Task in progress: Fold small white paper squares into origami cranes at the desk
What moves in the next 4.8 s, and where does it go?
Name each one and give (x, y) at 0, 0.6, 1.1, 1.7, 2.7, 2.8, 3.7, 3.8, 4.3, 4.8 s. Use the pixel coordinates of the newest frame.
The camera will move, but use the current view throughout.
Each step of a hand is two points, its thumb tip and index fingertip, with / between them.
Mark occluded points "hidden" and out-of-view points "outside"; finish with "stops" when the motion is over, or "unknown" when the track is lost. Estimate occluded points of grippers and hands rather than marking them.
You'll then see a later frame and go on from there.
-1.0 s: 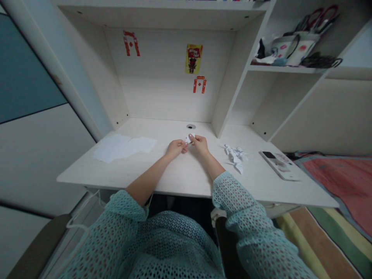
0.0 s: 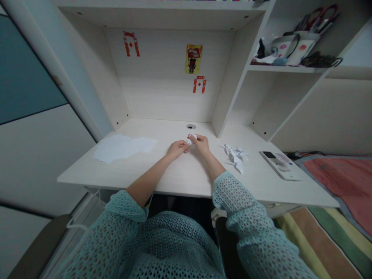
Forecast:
small folded white origami paper: (190, 141) (189, 140) (190, 140) (189, 142) (186, 139) (185, 137) (183, 137) stops
left hand: (190, 144)/(189, 149) (187, 144)/(188, 146) (188, 144)/(188, 146) (188, 144)/(188, 148) (187, 141)/(185, 145) (184, 139)/(183, 143) (184, 138)/(185, 141) (184, 137)/(185, 141) (181, 135)/(183, 139) (179, 134)/(182, 137)
right hand: (189, 135)/(188, 139) (185, 139)/(187, 141) (187, 138)/(188, 137) (188, 137)/(188, 138) (188, 138)/(187, 136) (189, 137)/(189, 132) (185, 142)/(185, 135) stops

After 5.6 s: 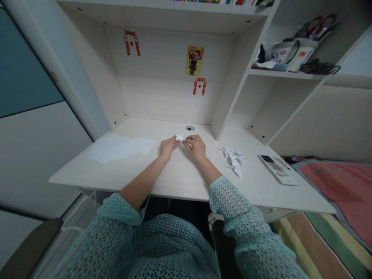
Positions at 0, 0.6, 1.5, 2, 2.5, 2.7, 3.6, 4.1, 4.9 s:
left hand: (177, 135)/(179, 139) (182, 137)/(179, 130) (183, 138)/(181, 133) (183, 138)/(181, 134) (183, 137)/(183, 135) (183, 137)/(183, 135) (180, 135)/(181, 133) (181, 135)/(181, 132) (182, 136)/(183, 136)

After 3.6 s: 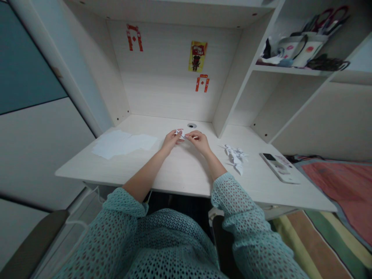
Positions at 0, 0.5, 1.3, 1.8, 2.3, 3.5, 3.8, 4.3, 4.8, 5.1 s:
small folded white origami paper: (180, 134) (180, 135) (185, 136) (186, 138) (184, 139) (182, 138) (184, 136) stops
left hand: (182, 131)/(183, 130) (183, 132)/(183, 129) (184, 132)/(185, 133) (185, 133)/(187, 132) (183, 132)/(187, 134) (179, 131)/(182, 136) (186, 136)/(183, 129) stops

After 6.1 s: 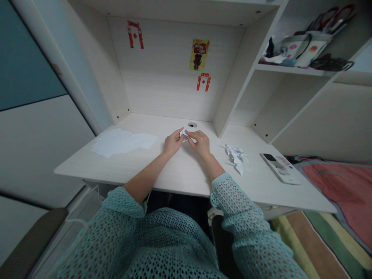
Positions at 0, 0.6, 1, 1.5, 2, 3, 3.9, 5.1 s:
small folded white origami paper: (184, 134) (187, 135) (187, 136) (184, 135) (183, 134) (181, 134) (189, 136) (187, 144)
left hand: (184, 136)/(184, 128) (187, 139)/(186, 127) (187, 141)/(187, 129) (187, 138)/(185, 128) (182, 136)/(181, 127) (182, 136)/(183, 130) (188, 141)/(190, 130) (188, 138)/(190, 136)

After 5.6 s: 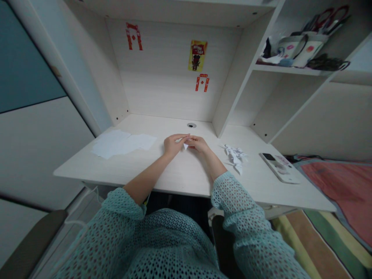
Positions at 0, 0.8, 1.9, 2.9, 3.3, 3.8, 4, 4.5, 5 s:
small folded white origami paper: (186, 144) (191, 139) (188, 138) (185, 137) stops
left hand: (187, 137)/(189, 136) (186, 139)/(190, 137) (184, 132)/(187, 136) (184, 134)/(184, 133) (184, 135)/(184, 134) (183, 135)/(183, 133) (183, 134)/(184, 133) (181, 132)/(182, 130) (181, 134)/(183, 129)
right hand: (185, 142)/(185, 139) (189, 139)/(190, 133) (189, 139)/(188, 132) (189, 135)/(187, 131) (190, 133)/(188, 131) (186, 135)/(185, 133) (187, 134)/(185, 133) (186, 138)/(183, 133) (189, 137)/(185, 131)

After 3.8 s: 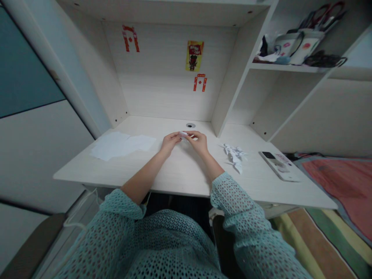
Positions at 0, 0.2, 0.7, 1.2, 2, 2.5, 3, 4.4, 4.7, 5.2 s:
right hand: (185, 135)/(184, 133) (186, 134)/(184, 133) (185, 138)/(182, 133) (188, 138)/(183, 131) (188, 142)/(182, 136) (187, 139)/(184, 135) (188, 135)/(188, 134) (185, 137)/(184, 136) (184, 137)/(184, 139) (181, 140)/(186, 147)

